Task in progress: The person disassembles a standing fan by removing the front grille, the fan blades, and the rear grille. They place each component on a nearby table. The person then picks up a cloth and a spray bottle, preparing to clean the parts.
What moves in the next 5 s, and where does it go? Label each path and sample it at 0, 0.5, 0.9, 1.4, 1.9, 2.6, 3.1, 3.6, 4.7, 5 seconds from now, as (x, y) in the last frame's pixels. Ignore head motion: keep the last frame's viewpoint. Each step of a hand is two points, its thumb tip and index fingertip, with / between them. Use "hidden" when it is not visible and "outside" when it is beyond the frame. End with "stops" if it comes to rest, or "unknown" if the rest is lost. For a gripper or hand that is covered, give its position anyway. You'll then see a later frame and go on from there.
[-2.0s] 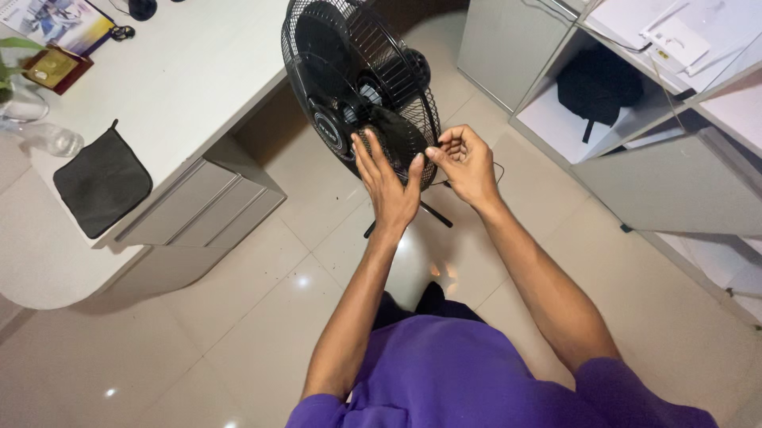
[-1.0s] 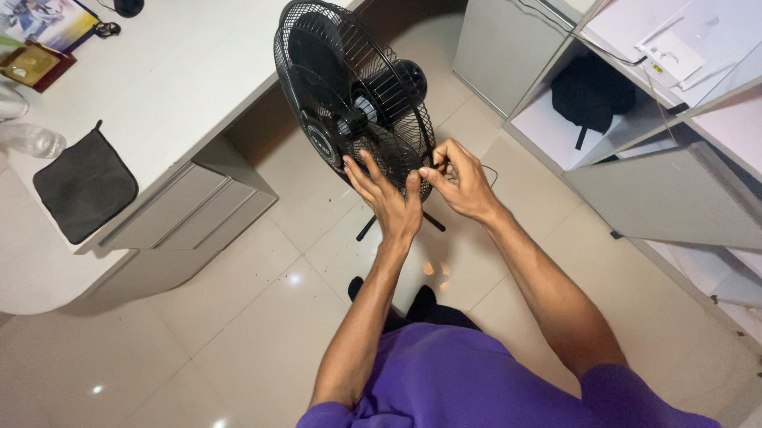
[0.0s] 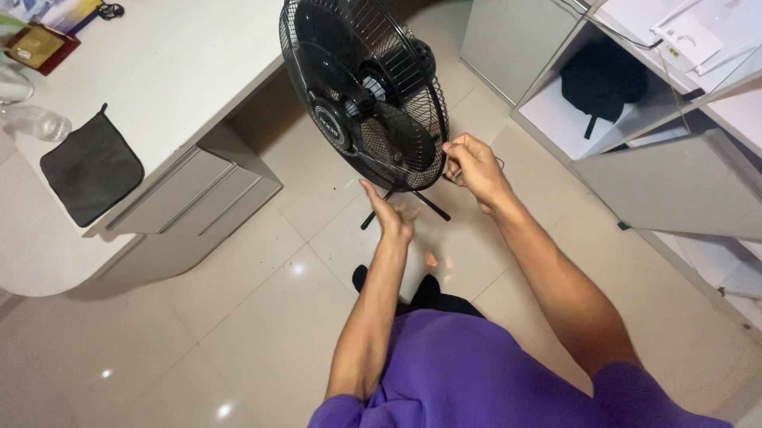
black wire front fan grille with logo: (333, 105) (337, 98) (337, 96) (345, 96) (351, 93) (351, 93) (351, 93) (351, 93) (397, 64) (406, 66)
left hand: (363, 185)/(370, 191) (378, 180)/(418, 151) (382, 181)/(408, 155) (383, 178)/(418, 157) (370, 194)/(405, 190) (236, 191)/(243, 187) (207, 156)/(216, 154) (223, 62)/(233, 63) (334, 21)/(345, 12) (337, 26)/(342, 23)
right hand: (447, 145)/(452, 158) (448, 156)/(451, 172) (453, 158)/(450, 171) (464, 155)/(451, 166) (470, 196)/(464, 200) (341, 205)/(339, 206) (310, 183)/(314, 177) (275, 89)/(286, 72) outside (318, 11)/outside

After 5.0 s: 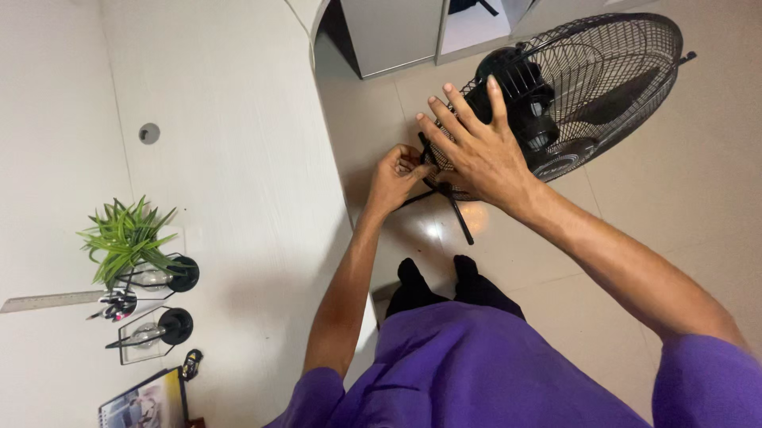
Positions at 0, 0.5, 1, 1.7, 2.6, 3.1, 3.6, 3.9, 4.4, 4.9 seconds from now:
black wire front fan grille with logo: (564, 131) (560, 143) (566, 141) (567, 148) (562, 137) (545, 151) (528, 131) (521, 135) (525, 145) (517, 151)
left hand: (429, 167)/(422, 159) (439, 179)/(417, 169) (434, 176)/(418, 175) (416, 163)/(409, 176) (389, 168)/(408, 169) (417, 185)/(429, 184) (423, 182)/(435, 174) (435, 181)/(444, 174) (447, 184)/(455, 181) (445, 177)/(453, 174)
right hand: (442, 181)/(424, 118) (441, 186)/(436, 132) (434, 184)/(436, 135) (438, 186)/(439, 135) (496, 188)/(540, 147) (522, 130)/(571, 73) (511, 109)/(537, 48) (506, 112)/(526, 46) (491, 123)/(526, 38) (479, 137)/(515, 57)

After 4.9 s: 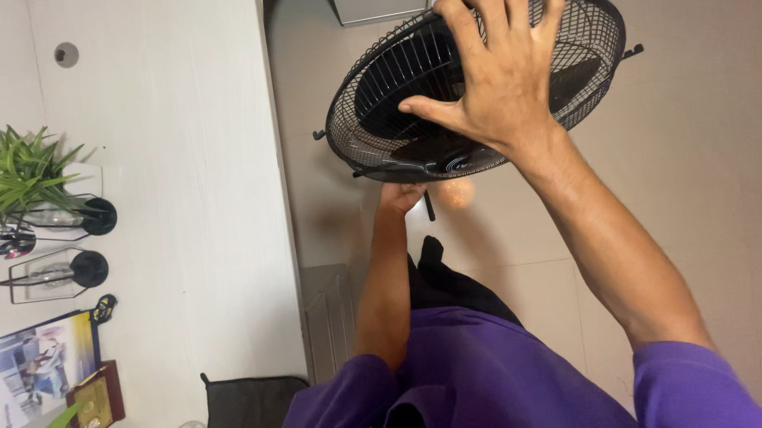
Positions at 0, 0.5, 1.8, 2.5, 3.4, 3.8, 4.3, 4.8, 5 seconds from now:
black wire front fan grille with logo: (470, 131) (468, 134) (476, 131) (458, 111) (435, 119) (439, 131) stops
left hand: (402, 159)/(410, 155) (399, 160)/(404, 158) (395, 170)/(370, 160) (387, 158)/(364, 152) (421, 172)/(439, 140) (429, 174)/(438, 134) stops
right hand: (411, 109)/(447, 10) (412, 113)/(448, 10) (436, 104)/(474, 4) (603, 130)/(591, 127) (547, 109)/(528, 128) (533, 126)/(528, 143) (532, 137)/(533, 146) (529, 138)/(531, 146) (531, 135)/(526, 143)

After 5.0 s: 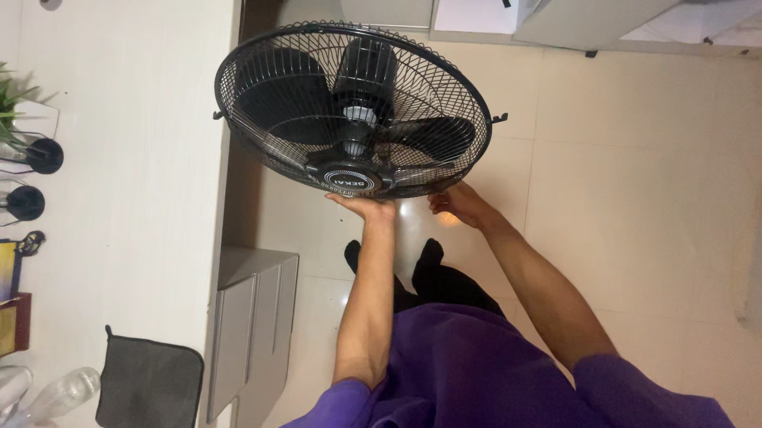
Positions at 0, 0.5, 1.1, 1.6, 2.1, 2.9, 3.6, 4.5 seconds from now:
black wire front fan grille with logo: (350, 158) (360, 149) (371, 157) (362, 158) (364, 160) (329, 186) (238, 262) (142, 306)
left hand: (326, 200)/(350, 163) (330, 190)/(366, 180) (254, 170)/(259, 156) (257, 168)/(240, 149) (259, 173)/(242, 156) (198, 228)/(178, 195) (155, 345)/(127, 332) (110, 403)/(131, 374)
right hand: (434, 180)/(430, 187) (444, 179)/(446, 165) (458, 173)/(476, 156) (452, 172)/(482, 154) (450, 174)/(477, 157) (434, 204)/(473, 176) (353, 267)/(386, 205) (207, 280)/(217, 222)

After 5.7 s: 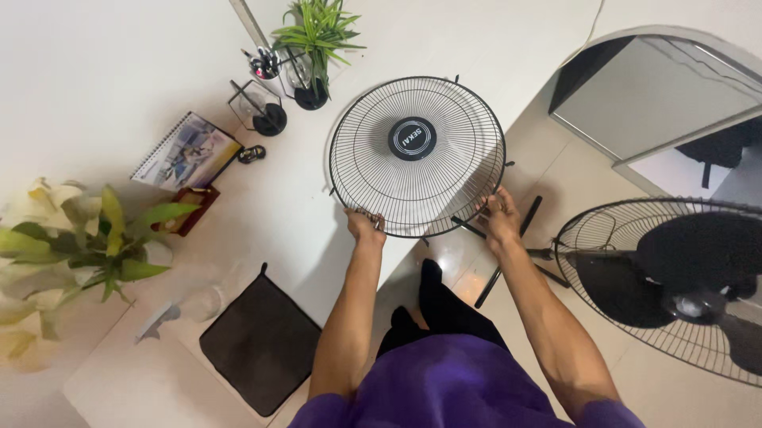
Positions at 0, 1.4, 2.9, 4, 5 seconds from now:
black wire front fan grille with logo: (413, 144) (418, 128) stops
left hand: (344, 210)/(362, 214) (375, 175)/(369, 188) (371, 204)/(353, 203) (282, 342)/(252, 335) (438, 346)/(436, 324)
right hand: (491, 198)/(493, 188) (478, 189)/(483, 178) (472, 201)/(488, 183) (351, 333)/(347, 303) (496, 367)/(498, 359)

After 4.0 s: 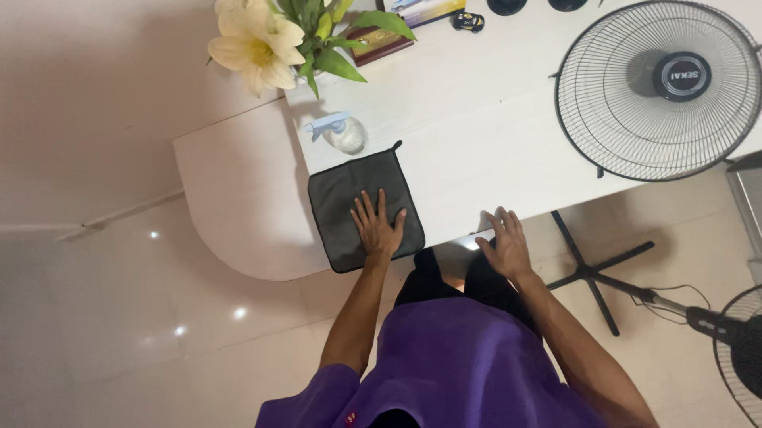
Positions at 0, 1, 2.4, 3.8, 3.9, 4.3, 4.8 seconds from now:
black three-blade fan propeller: (748, 354) (748, 354) (748, 354) outside outside outside outside
left hand: (405, 211)/(380, 189) (617, 293)/(616, 274) outside outside outside outside outside
right hand: (478, 240)/(489, 213) (651, 345)/(651, 340) outside outside outside outside outside

